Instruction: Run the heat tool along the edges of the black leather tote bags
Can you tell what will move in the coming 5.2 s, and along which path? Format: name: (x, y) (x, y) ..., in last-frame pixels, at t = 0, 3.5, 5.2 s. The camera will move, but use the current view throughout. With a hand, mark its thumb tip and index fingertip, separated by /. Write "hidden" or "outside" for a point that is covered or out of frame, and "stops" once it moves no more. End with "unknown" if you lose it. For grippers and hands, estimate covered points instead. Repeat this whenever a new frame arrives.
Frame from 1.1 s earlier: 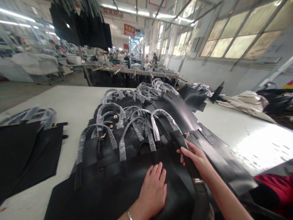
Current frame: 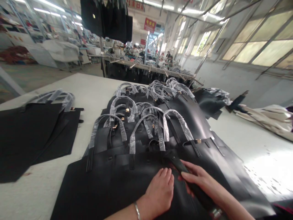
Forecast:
black handheld heat tool: (190, 182) (153, 170) (136, 169)
right hand: (181, 171)/(176, 160) (145, 165)/(143, 164) (133, 176)/(137, 159)

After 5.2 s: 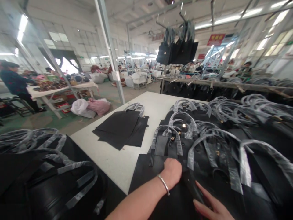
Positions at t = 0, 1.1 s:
black handheld heat tool: (195, 193) (197, 200)
left hand: (175, 170)/(177, 172) (181, 183)/(184, 176)

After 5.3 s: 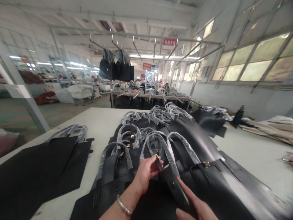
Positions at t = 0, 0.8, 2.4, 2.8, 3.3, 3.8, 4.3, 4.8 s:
black handheld heat tool: hidden (170, 192) outside outside (191, 212) outside (193, 217) (191, 211)
black leather tote panel with wrapped handle: (156, 202) (160, 209) outside outside outside outside outside outside
left hand: (157, 155)/(162, 159) (156, 163)/(160, 165) (168, 217)/(164, 201) (169, 212)/(160, 195) (159, 205)/(155, 192) (137, 191)/(132, 185) (138, 191)/(141, 191) (137, 190)/(140, 192)

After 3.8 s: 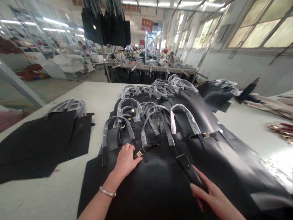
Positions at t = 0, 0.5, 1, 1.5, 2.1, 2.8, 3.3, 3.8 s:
black handheld heat tool: (191, 175) (188, 173) (186, 169) (187, 179) (172, 164) (213, 174) (195, 181) (191, 171)
black leather tote panel with wrapped handle: (160, 186) (158, 186) (159, 184) (162, 187) (159, 182) (169, 182) (176, 181) (174, 177)
left hand: (139, 156)/(134, 151) (140, 156)/(142, 156) (139, 155)/(142, 156) (140, 153)/(140, 155) (140, 150)/(138, 155) unknown
right hand: (190, 181)/(190, 167) (178, 161)/(178, 155) (179, 157)/(179, 151) (180, 169)/(178, 162) (164, 160)/(165, 149) (210, 169)/(205, 157) (185, 170)/(183, 162) (180, 158)/(178, 158)

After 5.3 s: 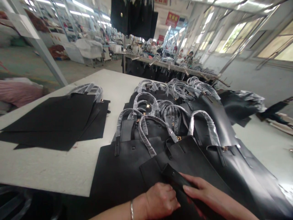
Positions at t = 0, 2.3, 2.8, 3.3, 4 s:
black handheld heat tool: (185, 189) hidden hidden (216, 183) (218, 186)
black leather tote panel with wrapped handle: (183, 180) (109, 136) (60, 118) stops
left hand: (180, 207)/(173, 204) (95, 98)/(97, 93) (126, 127)/(129, 121) (187, 171)/(189, 160) (190, 179)/(190, 168)

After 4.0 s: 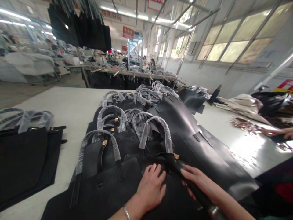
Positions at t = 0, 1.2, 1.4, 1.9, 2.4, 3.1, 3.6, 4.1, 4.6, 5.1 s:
black handheld heat tool: (190, 182) (148, 178) (140, 174) (135, 174) (146, 178) (163, 186) (179, 205) (188, 197) (171, 190) (161, 187)
black leather tote panel with wrapped handle: (101, 199) (101, 199) (101, 199) (101, 199) (101, 199) outside outside outside (123, 214) (124, 212)
left hand: (168, 186)/(167, 173) (144, 197)/(141, 179) (144, 197)/(141, 179) (144, 198)/(141, 180) (142, 198)/(140, 182) outside outside (98, 156)/(100, 150) (141, 200)/(143, 185) (145, 209)/(145, 196)
right hand: (180, 168)/(178, 164) (137, 171)/(137, 164) (130, 169)/(132, 161) (124, 165)/(123, 164) unknown

